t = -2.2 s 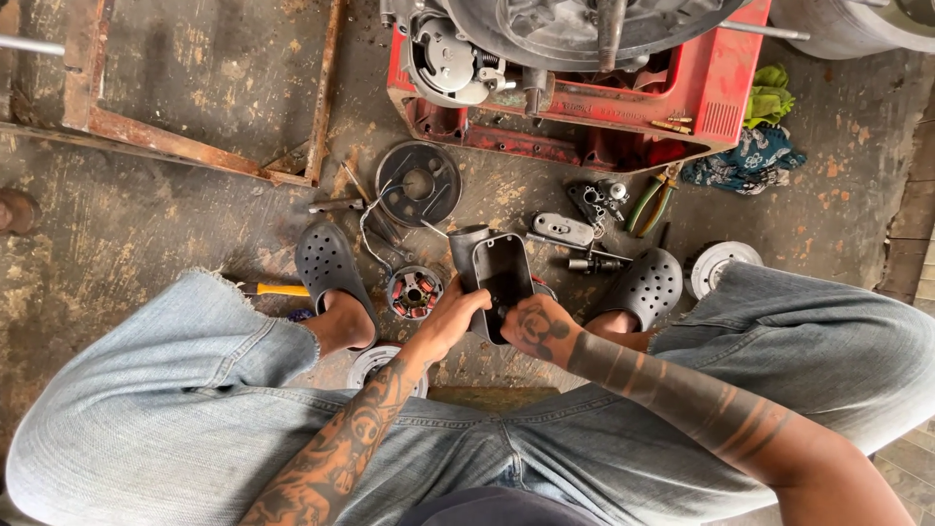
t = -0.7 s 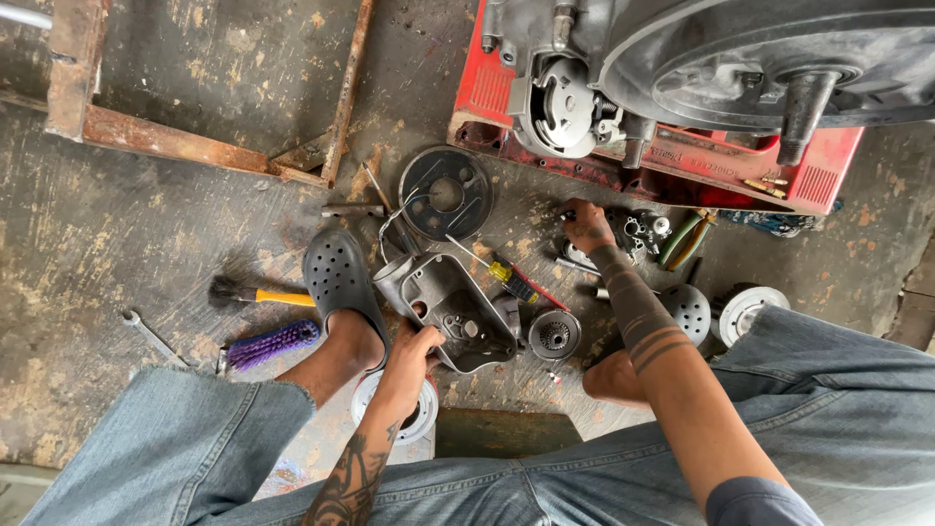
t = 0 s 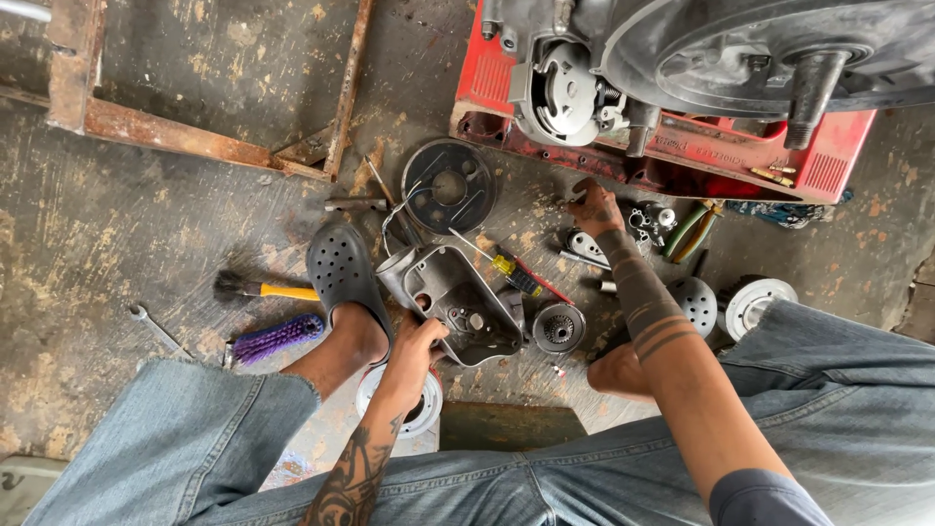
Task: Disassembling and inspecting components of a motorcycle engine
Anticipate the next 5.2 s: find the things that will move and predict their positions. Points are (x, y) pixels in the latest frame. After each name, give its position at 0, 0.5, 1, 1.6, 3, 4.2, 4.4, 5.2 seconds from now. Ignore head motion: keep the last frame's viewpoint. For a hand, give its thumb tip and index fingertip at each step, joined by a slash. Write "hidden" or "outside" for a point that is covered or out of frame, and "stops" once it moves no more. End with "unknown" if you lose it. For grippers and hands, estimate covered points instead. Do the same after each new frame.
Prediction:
gray metal carburetor box housing: (456, 304) (452, 304) (455, 310) (419, 307) outside outside outside hidden
left hand: (448, 332)/(436, 312) (441, 333)/(431, 311) (441, 338)/(431, 312) (406, 340)/(398, 305) outside/(886, 386) unknown
right hand: (567, 204)/(573, 194) (585, 201)/(587, 199) (582, 226)/(580, 208) (579, 214)/(588, 201) outside outside unknown

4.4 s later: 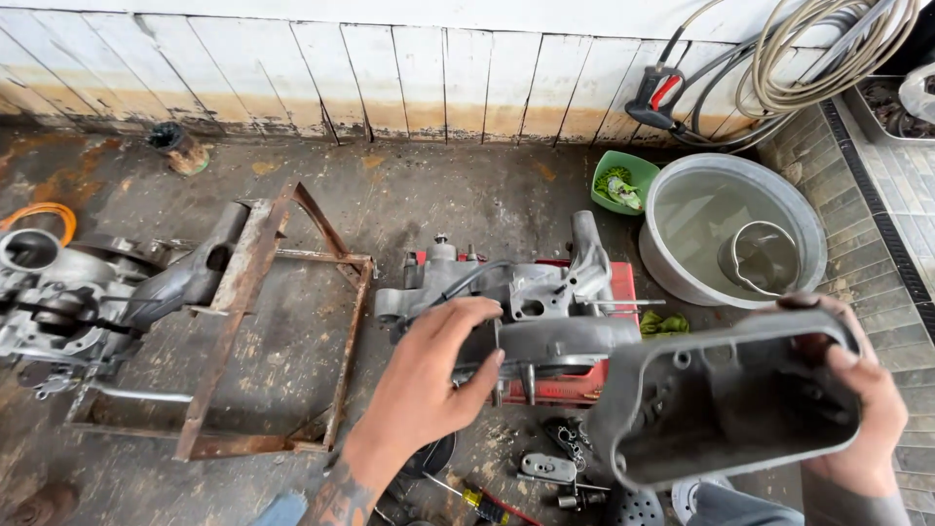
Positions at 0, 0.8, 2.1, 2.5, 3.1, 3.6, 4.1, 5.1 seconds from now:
gray metal carburetor box housing: (728, 400) (613, 249) (605, 257) (597, 254) (598, 264) (591, 272) (588, 274) (579, 270)
left hand: (496, 358)/(500, 313) (503, 301)/(512, 244) (492, 308)/(518, 250) (489, 301)/(518, 264) (491, 308)/(512, 280) (496, 314)/(508, 294) (492, 310)/(508, 284) (499, 316)/(520, 256)
right hand: (833, 356)/(783, 300) (700, 214)/(676, 177) (688, 226)/(663, 202) (677, 221)/(655, 204) (682, 233)/(652, 220) (667, 246)/(641, 226) (661, 265)/(641, 241) (660, 255)/(634, 236)

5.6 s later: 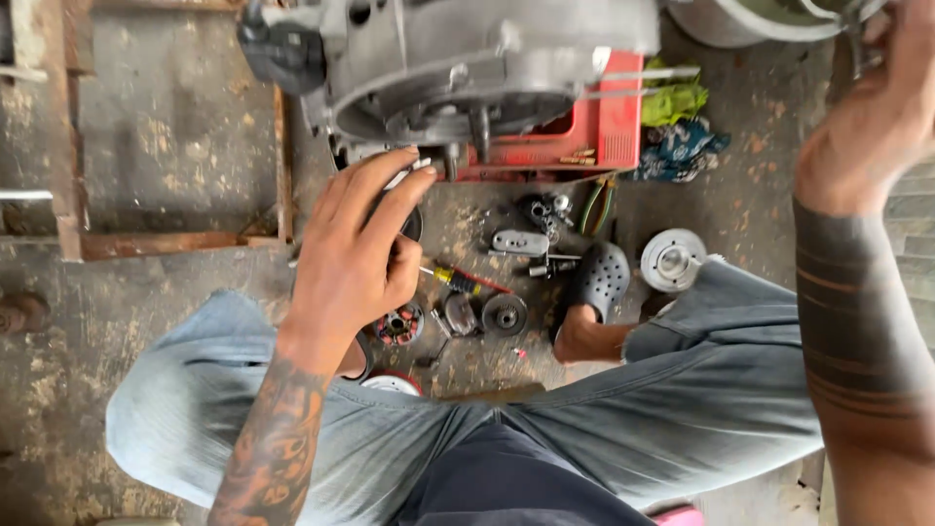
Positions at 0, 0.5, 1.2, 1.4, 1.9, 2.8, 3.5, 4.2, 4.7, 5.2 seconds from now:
left hand: (400, 234)/(428, 170) (399, 253)/(417, 218) (338, 281)/(345, 257) (331, 287)/(337, 262) (333, 292)/(333, 268) (328, 296)/(327, 275) (331, 297)/(330, 276) (333, 298)/(331, 279) (334, 299)/(332, 281) (344, 299)/(349, 279)
right hand: (911, 20)/(875, 34) (589, 242)/(592, 235) (516, 206)/(518, 201) (504, 202)/(503, 198) (463, 256)/(465, 250) (439, 322)/(447, 313) (437, 305)/(439, 296) (436, 304)/(439, 300) (433, 307)/(436, 303) (398, 276)/(398, 272)

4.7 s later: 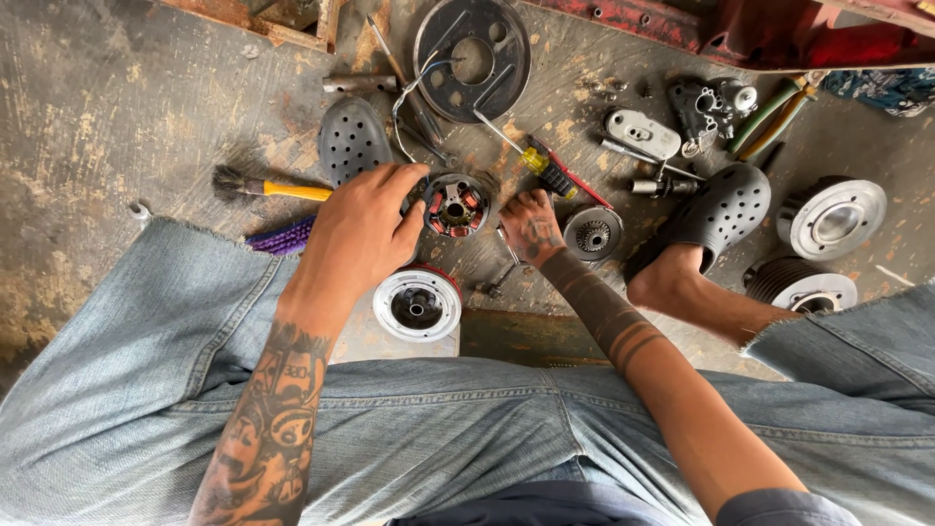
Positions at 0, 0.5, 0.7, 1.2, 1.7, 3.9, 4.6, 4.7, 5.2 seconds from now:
small metal bolt: hidden (494, 181) (524, 193) (857, 453) (802, 342) hidden (681, 387) (705, 415) (732, 433)
left hand: (422, 205)/(425, 176) (440, 211)/(451, 182) (498, 227)/(517, 187) outside (775, 385)/(833, 375) (468, 207)/(459, 147) (675, 445)/(717, 411) (705, 467)/(750, 447) (714, 463)/(742, 440)
right hand: (499, 221)/(505, 218) (496, 185)/(495, 178) (535, 193)/(533, 180) (844, 428)/(855, 388) (782, 374)/(809, 312) (620, 23)/(618, 39) (695, 365)/(699, 343) (709, 390)/(712, 369) (721, 431)/(738, 408)

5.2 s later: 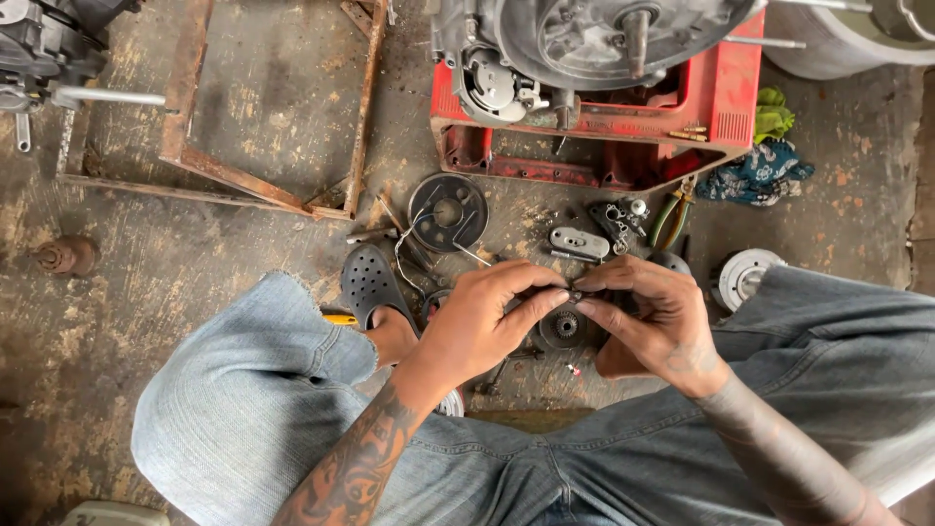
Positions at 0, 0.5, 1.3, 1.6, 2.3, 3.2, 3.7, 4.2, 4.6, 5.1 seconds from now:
small metal bolt: (573, 294) hidden hidden hidden (546, 85) (508, 246) (512, 237) (460, 212) (451, 218) (467, 222)
left hand: (554, 295)/(567, 284) (489, 240)/(500, 223) (473, 257)/(472, 237) (473, 259)/(471, 238) (475, 258)/(474, 240) (495, 249)/(508, 237) (505, 256)/(511, 242) (462, 223)/(464, 206) (454, 225)/(448, 213) (466, 235)/(471, 221)
right hand: (579, 308)/(583, 292) (553, 135)/(561, 127) (543, 96)/(553, 91) (543, 89)/(552, 97) (550, 97)/(554, 98) (505, 255)/(529, 227) (512, 243)/(516, 219) (508, 243)/(513, 231) (509, 311)/(511, 301) (490, 313)/(489, 305)

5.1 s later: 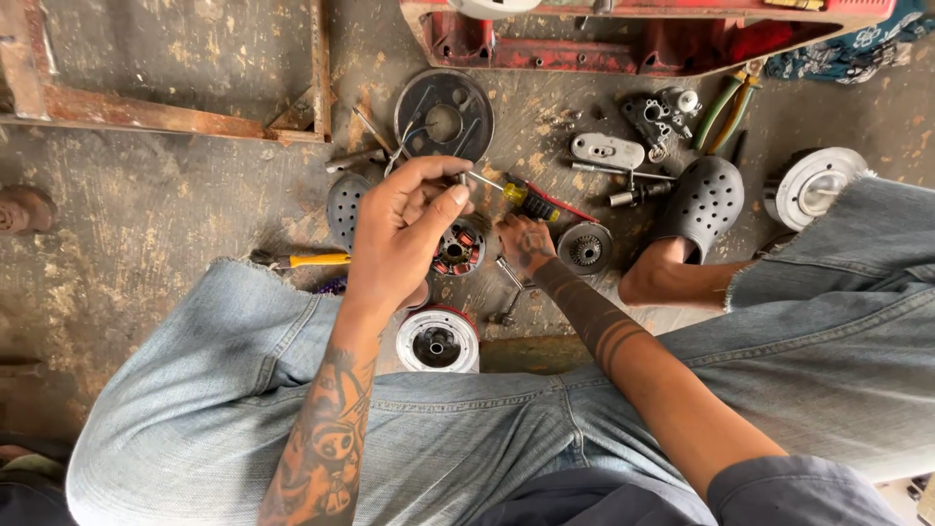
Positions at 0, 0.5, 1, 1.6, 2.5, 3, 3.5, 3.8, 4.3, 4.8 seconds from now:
small metal bolt: (460, 180) (471, 190) (502, 211) (508, 217) (583, 202) (539, 225) (553, 187) (535, 201) (505, 217) (500, 218)
small metal washer: hidden (523, 159) (522, 207) (516, 219) (508, 238) (506, 230) (507, 222) (503, 219) (486, 210) (489, 216)
left hand: (461, 200)/(466, 178) (468, 199)/(471, 180) (500, 240)/(491, 185) (502, 233)/(501, 203) (499, 244)/(509, 224) (501, 239)/(503, 223) (494, 234)/(499, 222) (490, 234)/(494, 222) (471, 221)/(478, 207) (479, 228)/(484, 213)
right hand: (503, 241)/(502, 232) (529, 163)/(527, 156) (522, 217)/(516, 198) (519, 219)/(509, 199) (608, 202)/(578, 187) (558, 223)/(538, 205) (578, 187)/(552, 173) (551, 209)/(539, 188) (519, 233)/(519, 212) (512, 238)/(517, 218)

